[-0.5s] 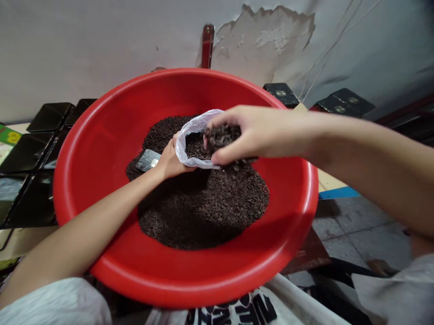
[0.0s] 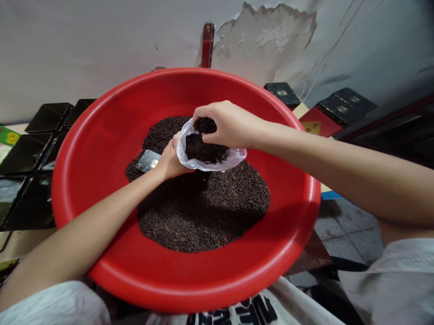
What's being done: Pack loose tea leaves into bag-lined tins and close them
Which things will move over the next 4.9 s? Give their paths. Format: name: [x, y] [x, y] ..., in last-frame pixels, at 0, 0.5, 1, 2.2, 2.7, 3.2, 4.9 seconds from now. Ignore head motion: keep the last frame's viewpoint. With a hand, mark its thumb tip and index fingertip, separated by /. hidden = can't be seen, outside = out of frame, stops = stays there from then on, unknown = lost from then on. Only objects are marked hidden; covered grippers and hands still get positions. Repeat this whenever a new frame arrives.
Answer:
rectangular tea tin: hidden [205, 153] [204, 150] [205, 151] [205, 150] hidden [200, 162]
handful of dark tea leaves: hidden hidden hidden [209, 188] [237, 180] [209, 133] hidden
right hand: [205, 136]/[195, 129] [205, 135]/[202, 127] [194, 221]/[189, 187] [195, 181]/[196, 185] [214, 167]/[210, 182] [201, 140]/[201, 134] [204, 172]/[205, 153]

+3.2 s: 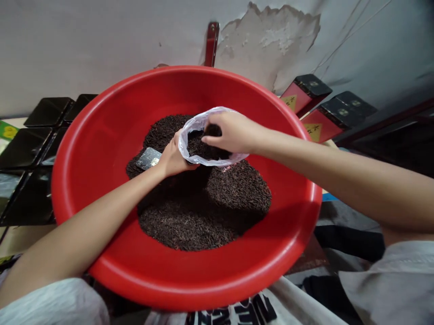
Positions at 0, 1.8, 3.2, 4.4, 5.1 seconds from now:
rectangular tea tin: hidden [202, 161] [216, 156] hidden [209, 157]
clear plastic liner bag: hidden [214, 141] [226, 127] hidden [225, 137]
right hand: [203, 138]/[203, 133] [207, 171]/[208, 151] [255, 96]/[253, 105] [211, 200]/[220, 178] [206, 203]/[208, 199]

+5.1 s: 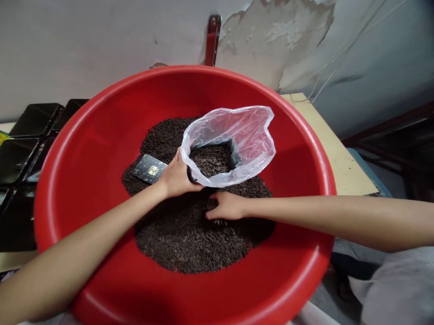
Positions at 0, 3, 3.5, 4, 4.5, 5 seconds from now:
clear plastic liner bag: [227, 146] [224, 146] [224, 146] [225, 147] [224, 143] [209, 144]
left hand: [204, 186]/[198, 147] [205, 186]/[197, 149] [205, 186]/[198, 152] [204, 186]/[199, 148] [213, 181]/[199, 137] [196, 153]/[199, 146]
right hand: [206, 219]/[209, 211] [228, 161]/[240, 169] [223, 153]/[224, 162] [224, 151]/[230, 157] [257, 168]/[250, 120] [214, 145]/[212, 151]

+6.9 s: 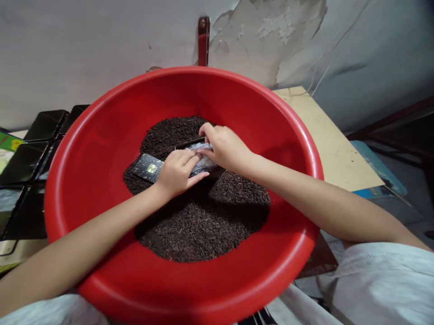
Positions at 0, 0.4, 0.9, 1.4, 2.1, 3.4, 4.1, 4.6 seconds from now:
black tin lid with gold emblem: [149, 168] [149, 168] [149, 168] [149, 168] [149, 168] [156, 171] [156, 150] [164, 117]
left hand: [208, 174]/[203, 157] [203, 175]/[201, 153] [194, 174]/[195, 158] [168, 192]/[158, 186] [160, 182]/[166, 170] [149, 179]/[161, 159] [155, 160]/[151, 136] [162, 137]/[155, 113]
right hand: [201, 146]/[199, 138] [205, 187]/[198, 150] [194, 176]/[188, 148] [204, 188]/[188, 152] [205, 150]/[201, 150] [194, 162]/[191, 152] [203, 149]/[208, 136] [201, 152]/[201, 141]

